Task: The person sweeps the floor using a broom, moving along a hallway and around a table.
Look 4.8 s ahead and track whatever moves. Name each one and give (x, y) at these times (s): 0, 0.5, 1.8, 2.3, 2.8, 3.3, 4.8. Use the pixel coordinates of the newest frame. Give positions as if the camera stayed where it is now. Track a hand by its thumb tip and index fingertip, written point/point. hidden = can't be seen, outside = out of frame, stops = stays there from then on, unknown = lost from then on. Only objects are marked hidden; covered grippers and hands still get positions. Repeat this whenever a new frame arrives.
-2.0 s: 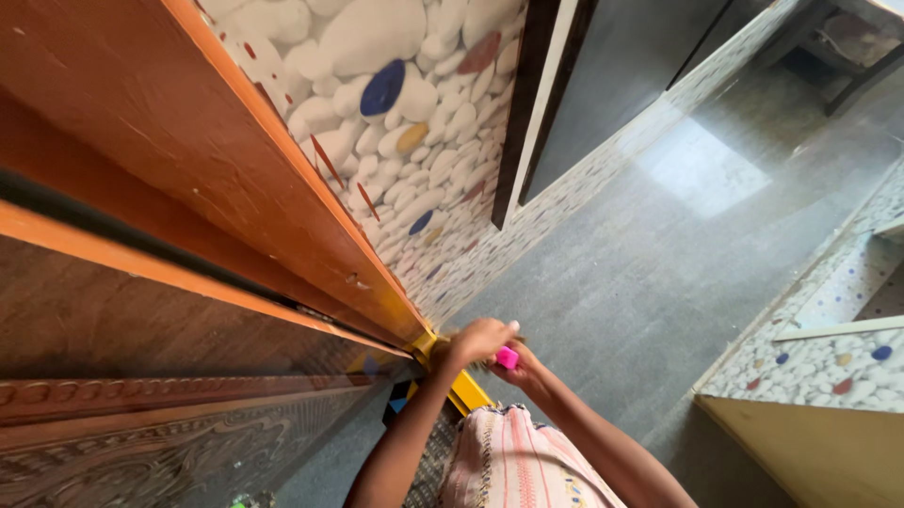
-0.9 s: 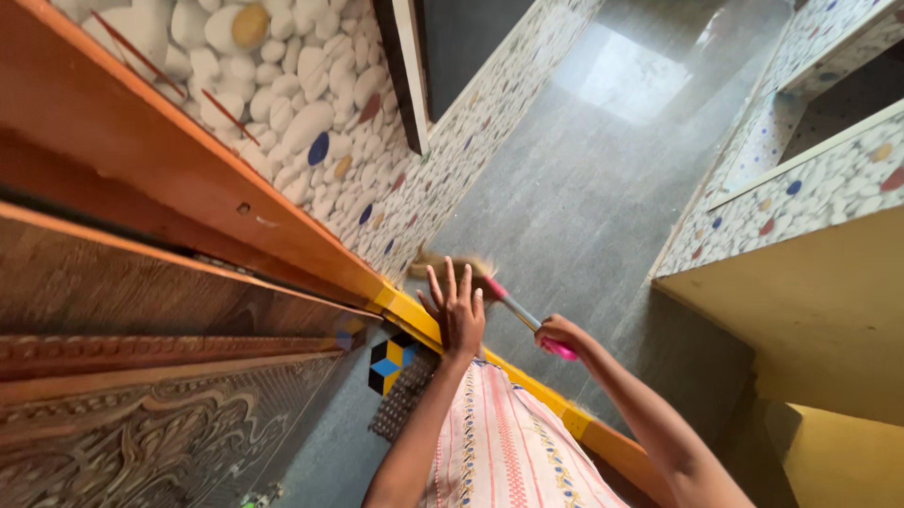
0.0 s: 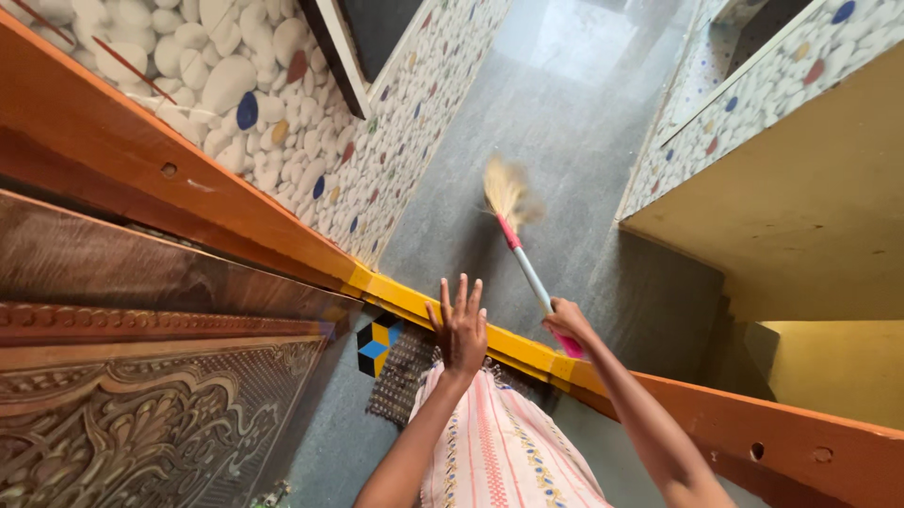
grass broom with pink and grey handle: (516, 247) (524, 331) (529, 307) (491, 309) (541, 327) (484, 297) (559, 387)
left hand: (482, 313)/(477, 282) (510, 320)/(513, 288) (504, 334)/(510, 296) (489, 332)/(496, 295) (484, 334)/(492, 298) (470, 337)/(480, 302) (512, 393)/(532, 360)
right hand: (544, 320)/(546, 317) (563, 391)/(564, 386) (497, 361)/(493, 364) (467, 338)/(464, 343) (471, 373)/(470, 377) (457, 342)/(455, 346) (516, 374)/(522, 381)

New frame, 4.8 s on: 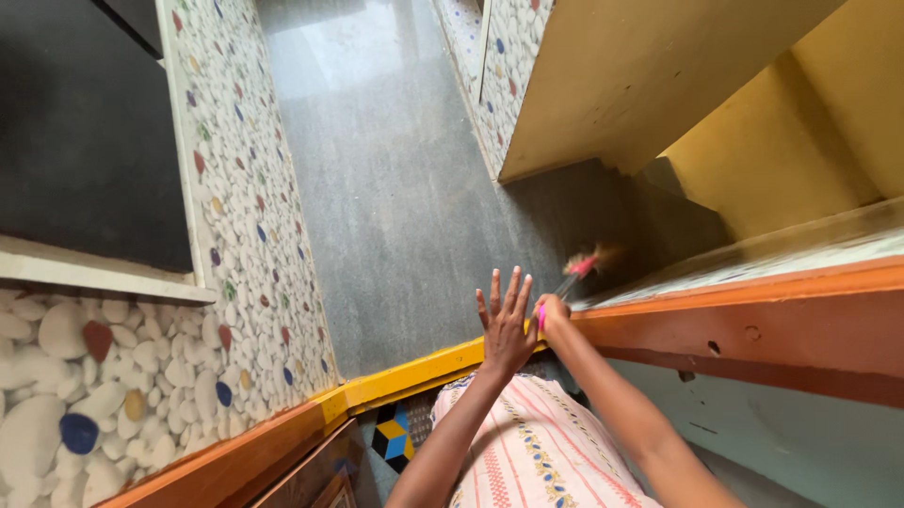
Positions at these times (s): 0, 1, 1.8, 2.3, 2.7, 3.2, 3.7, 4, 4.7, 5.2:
grass broom with pink and grey handle: (573, 275) (509, 259) (484, 250) (555, 324) (475, 288) (438, 344) (431, 367) (440, 326) (432, 324) (461, 295)
left hand: (536, 313)/(525, 275) (560, 321)/(543, 288) (516, 317)/(493, 290) (503, 311)/(485, 289) (493, 314)/(474, 294) (488, 321)/(466, 304) (463, 343)/(440, 325) (440, 365)/(417, 347) (419, 363)/(394, 349) (417, 278)/(386, 275)
right hand: (536, 297)/(544, 297) (550, 319)/(549, 318) (514, 314)/(517, 315) (524, 347)/(524, 350) (488, 321)/(486, 329) (540, 372)/(535, 362) (493, 344)/(494, 351) (481, 352)/(480, 345) (471, 343)/(476, 344) (515, 265)/(506, 263)

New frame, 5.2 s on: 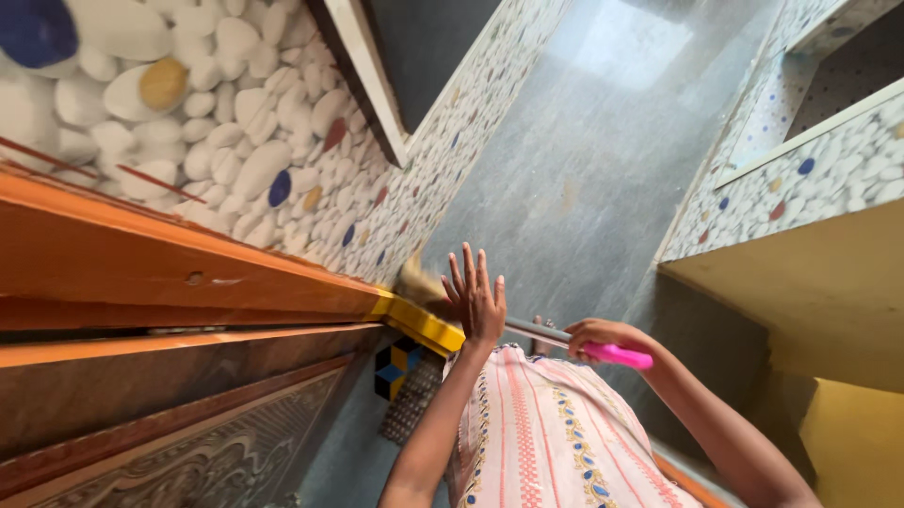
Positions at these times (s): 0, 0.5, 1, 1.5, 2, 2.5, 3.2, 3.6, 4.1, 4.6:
grass broom with pink and grey handle: (508, 323) (549, 219) (528, 289) (570, 211) (535, 312) (587, 237) (617, 280) (592, 242) (519, 295) (541, 231)
left hand: (499, 280)/(479, 253) (562, 246)/(546, 220) (586, 243)/(576, 215) (590, 258)/(580, 232) (597, 266)/(587, 237) (595, 278)/(585, 249) (598, 284)/(592, 257) (600, 285)/(594, 258) (590, 279)/(583, 251) (552, 264)/(544, 236)
right hand: (577, 349)/(568, 337) (574, 257)/(576, 262) (601, 304)/(598, 311) (603, 280)/(597, 272) (609, 330)/(610, 338) (627, 314)/(619, 298) (659, 312)/(658, 317) (628, 320)/(620, 303) (571, 316)/(569, 325) (590, 313)/(584, 309)

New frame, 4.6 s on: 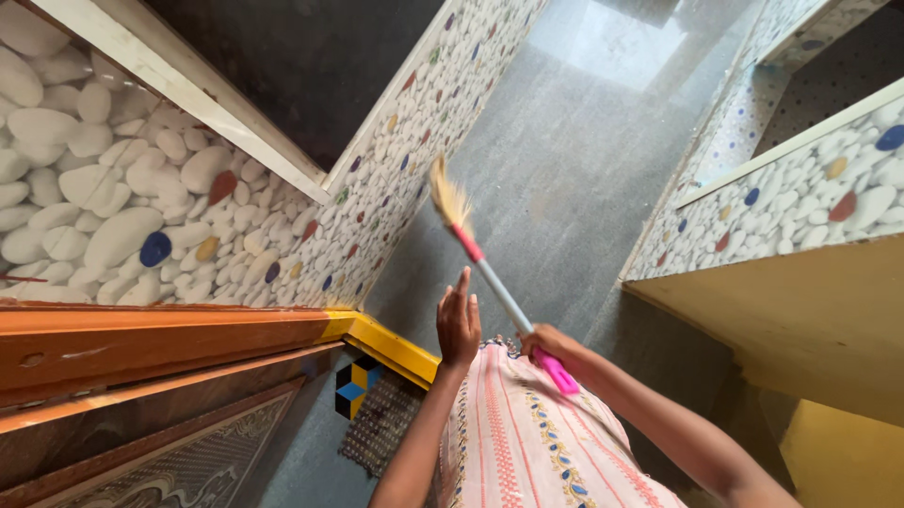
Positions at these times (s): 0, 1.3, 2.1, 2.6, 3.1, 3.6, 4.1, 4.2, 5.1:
grass broom with pink and grey handle: (477, 258) (420, 224) (441, 222) (467, 306) (490, 259) (479, 360) (523, 260) (514, 249) (448, 243)
left hand: (474, 296)/(465, 268) (424, 226)/(432, 203) (424, 244)/(433, 223) (447, 271)/(457, 249) (464, 284)/(474, 262) (489, 294)/(500, 274) (483, 295)/(497, 274) (482, 292)/(495, 271) (413, 261)/(430, 241)
right hand: (522, 345)/(518, 340) (457, 297)/(455, 292) (467, 322)/(471, 319) (496, 355)/(491, 359) (507, 357)/(506, 347) (527, 399)/(527, 408) (523, 330)/(525, 332) (504, 331)/(508, 333) (425, 320)/(425, 320)

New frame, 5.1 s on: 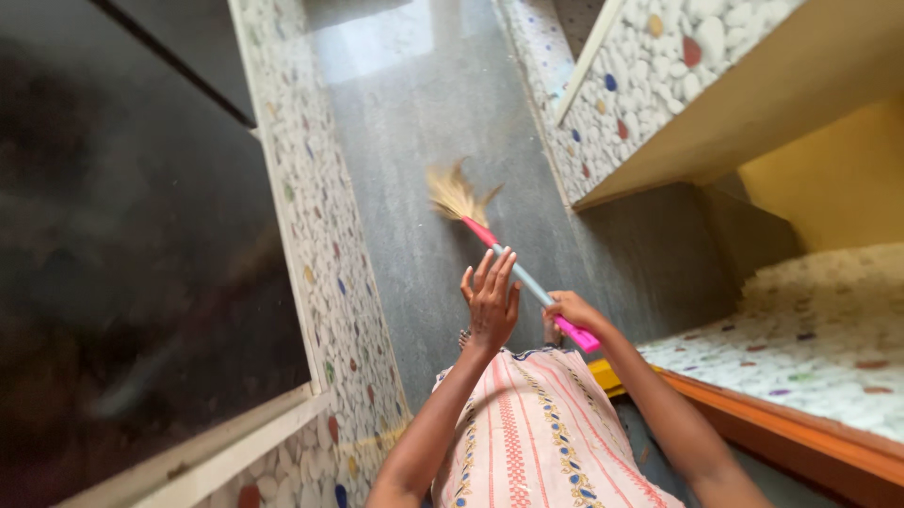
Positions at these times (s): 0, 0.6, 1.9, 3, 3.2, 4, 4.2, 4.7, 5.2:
grass broom with pink and grey handle: (493, 244) (580, 298) (649, 285) (670, 256) (661, 222) (548, 193) (539, 181) (558, 231) (573, 200)
left hand: (515, 283)/(512, 256) (543, 276)/(545, 249) (637, 245)/(654, 227) (622, 225)/(638, 212) (610, 217)/(625, 202) (581, 200)/(590, 178) (574, 207)/(582, 186) (563, 230)/(566, 207) (571, 243)/(573, 218)
right hand: (543, 311)/(541, 311) (551, 324)/(553, 327) (607, 324)/(602, 332) (636, 273)/(637, 277) (625, 255)/(627, 259) (548, 262)/(554, 262) (545, 266)/(544, 260) (558, 274)/(558, 277) (584, 277)/(581, 279)

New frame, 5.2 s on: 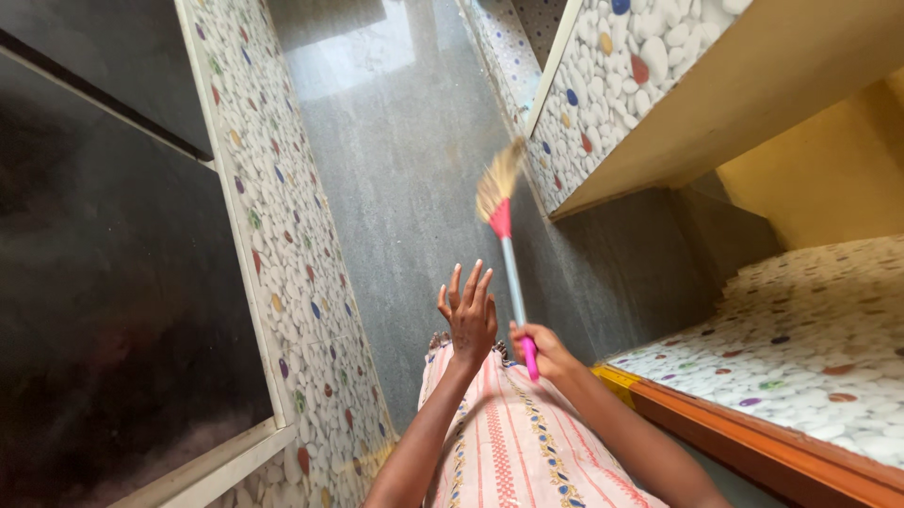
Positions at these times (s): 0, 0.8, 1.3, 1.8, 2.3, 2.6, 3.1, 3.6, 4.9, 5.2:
grass broom with pink and grey handle: (506, 238) (488, 194) (493, 181) (530, 184) (519, 195) (486, 235) (492, 195) (444, 250) (438, 185) (420, 258)
left hand: (489, 298)/(489, 271) (462, 267)/(464, 237) (470, 249)/(473, 219) (472, 241)/(475, 214) (471, 242)/(475, 214) (463, 244)/(466, 216) (441, 246)/(440, 218) (425, 245)/(418, 220) (424, 249)/(414, 225) (443, 229)/(433, 205)
right hand: (520, 323)/(517, 325) (501, 277)/(503, 286) (512, 248)/(516, 250) (525, 248)/(529, 252) (525, 286)/(528, 289) (477, 285)/(483, 288) (493, 286)/(499, 290) (434, 267)/(436, 271) (493, 276)/(500, 276) (527, 294)/(525, 289)

